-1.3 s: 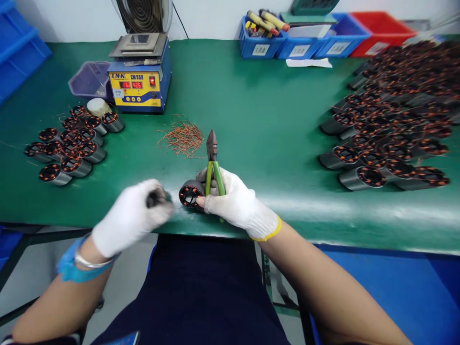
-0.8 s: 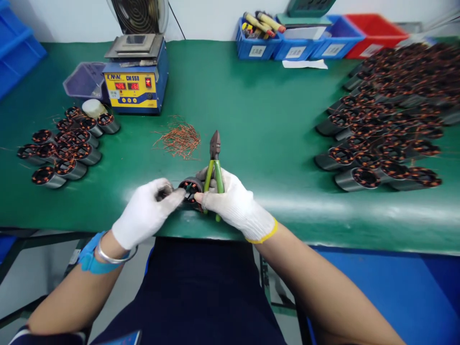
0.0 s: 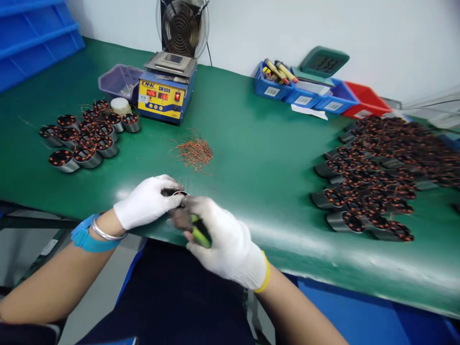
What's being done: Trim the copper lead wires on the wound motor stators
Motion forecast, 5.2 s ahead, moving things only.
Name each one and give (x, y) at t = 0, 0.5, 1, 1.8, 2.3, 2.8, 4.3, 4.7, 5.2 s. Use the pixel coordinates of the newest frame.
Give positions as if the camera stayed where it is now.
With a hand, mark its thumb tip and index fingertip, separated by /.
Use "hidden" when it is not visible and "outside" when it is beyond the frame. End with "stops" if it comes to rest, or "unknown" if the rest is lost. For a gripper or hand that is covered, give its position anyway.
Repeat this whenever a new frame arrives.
green-handled wire cutters: (193, 228) (170, 231) (170, 231) (210, 189) (209, 186) (210, 184) (166, 219) (300, 204) (280, 205)
copper-wound motor stator: (177, 198) (177, 202) (177, 201) (178, 200) (179, 200) (179, 199) (176, 199) (318, 210) hidden
left hand: (185, 195)/(186, 196) (180, 179)/(180, 167) (163, 174)/(163, 159) (181, 186)/(181, 163) (179, 188)/(180, 163) (179, 187)/(180, 162) (147, 169)/(137, 146) (228, 269)/(235, 216) (191, 178)/(177, 141)
right hand: (191, 234)/(186, 207) (182, 232)/(173, 216) (181, 234)/(173, 213) (223, 198)/(211, 174) (219, 191)/(210, 179) (218, 188)/(208, 173) (185, 227)/(178, 202) (305, 215)/(311, 202) (282, 215)/(297, 195)

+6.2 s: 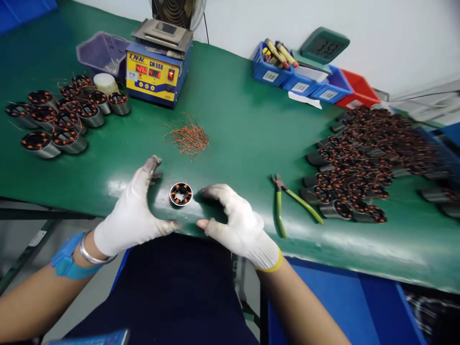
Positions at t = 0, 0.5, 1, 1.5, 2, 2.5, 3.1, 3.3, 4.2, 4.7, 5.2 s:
copper-wound motor stator: (181, 196) (174, 194) (173, 195) (176, 196) (179, 199) (174, 200) (169, 201) (166, 200) (171, 208) (172, 210) (179, 207)
left hand: (182, 220)/(160, 158) (184, 201)/(169, 151) (182, 200)/(169, 150) (178, 210)/(169, 177) (170, 209)/(178, 208) (170, 209)/(168, 185) (166, 203)/(167, 185) (170, 207)/(162, 184) (170, 212)/(166, 191) (173, 213)/(173, 194) (178, 212)/(178, 196)
right hand: (195, 218)/(200, 194) (191, 197)/(193, 190) (194, 181)/(196, 178) (195, 198)/(199, 172) (184, 209)/(175, 191) (185, 211)/(174, 192) (180, 224)/(189, 189) (175, 219)/(193, 169) (192, 213)/(205, 177) (170, 226)/(168, 213) (195, 196)/(192, 196)

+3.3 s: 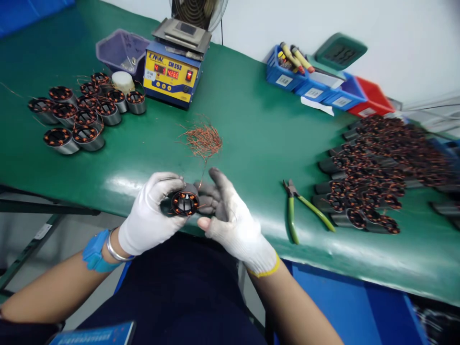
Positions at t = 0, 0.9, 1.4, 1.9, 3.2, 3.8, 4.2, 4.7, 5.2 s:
copper-wound motor stator: (185, 202) (190, 211) (192, 213) (195, 210) (190, 205) (188, 203) (182, 209) (179, 203) (181, 203)
left hand: (188, 210)/(184, 186) (188, 215)/(189, 194) (192, 215)/(195, 197) (195, 215)/(195, 199) (189, 219)/(196, 190) (177, 209)/(176, 207) (185, 220)/(193, 197) (188, 212)/(189, 186) (190, 206)/(197, 196)
right hand: (197, 223)/(211, 173) (214, 217)/(227, 182) (191, 229)/(191, 217) (217, 201)/(215, 200) (216, 216)/(213, 213) (209, 207)/(201, 196) (204, 210)/(198, 207) (196, 217)/(196, 188) (207, 208)/(198, 208)

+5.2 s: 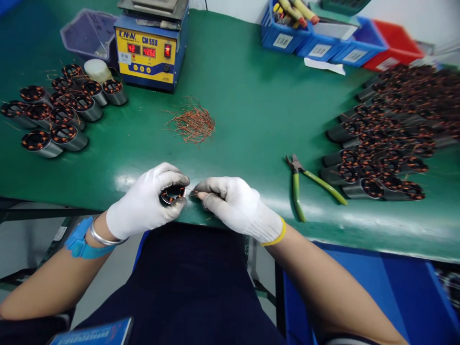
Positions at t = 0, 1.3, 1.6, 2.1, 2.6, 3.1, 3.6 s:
copper-wound motor stator: (172, 194) (179, 193) (181, 195) (183, 207) (192, 232) (197, 243) (188, 229)
left hand: (181, 195)/(187, 184) (179, 193)/(187, 193) (183, 194)/(186, 192) (178, 204)/(189, 187) (190, 252)/(184, 242) (186, 257)/(186, 256) (190, 242)/(201, 222)
right hand: (200, 195)/(192, 196) (198, 185)/(195, 190) (181, 199)/(194, 204) (201, 212)/(206, 222) (214, 228)/(215, 238) (220, 232)/(217, 238) (208, 227)/(212, 237)

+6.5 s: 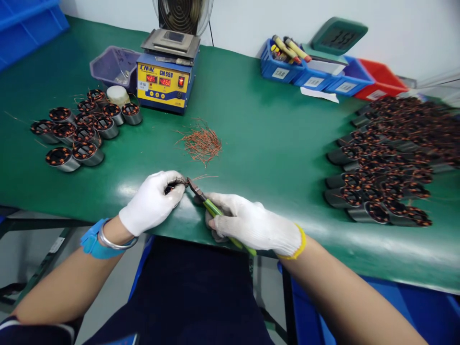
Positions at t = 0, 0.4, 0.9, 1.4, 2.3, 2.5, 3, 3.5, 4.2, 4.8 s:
green-handled wire cutters: hidden (217, 191) (224, 195) (226, 197) (226, 200) (230, 195) (232, 196) (231, 198) (232, 197) (254, 212)
copper-wound motor stator: (173, 188) (173, 204) (204, 208) (205, 209) (206, 213) (211, 204) (213, 203) (211, 205) (212, 200) (194, 206)
left hand: (185, 185)/(188, 187) (182, 211)/(177, 192) (184, 239)/(176, 237) (206, 221)/(186, 216) unknown

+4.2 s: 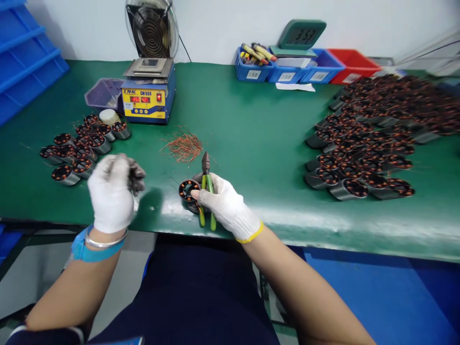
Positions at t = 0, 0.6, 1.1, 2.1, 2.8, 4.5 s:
green-handled wire cutters: (207, 188) (228, 199) (210, 195) (199, 179) (201, 176) hidden
copper-wound motor stator: (190, 193) (178, 201) (177, 200) (176, 200) (176, 200) hidden
left hand: (143, 159)/(146, 169) (183, 192)/(182, 172) (183, 185)/(184, 168) (180, 187)/(186, 166) (182, 185)/(187, 165) (125, 134)/(116, 121)
right hand: (191, 192)/(197, 182) (220, 213)/(213, 200) (219, 208)/(208, 188) (208, 180)/(196, 172) (212, 178)/(203, 170) unknown

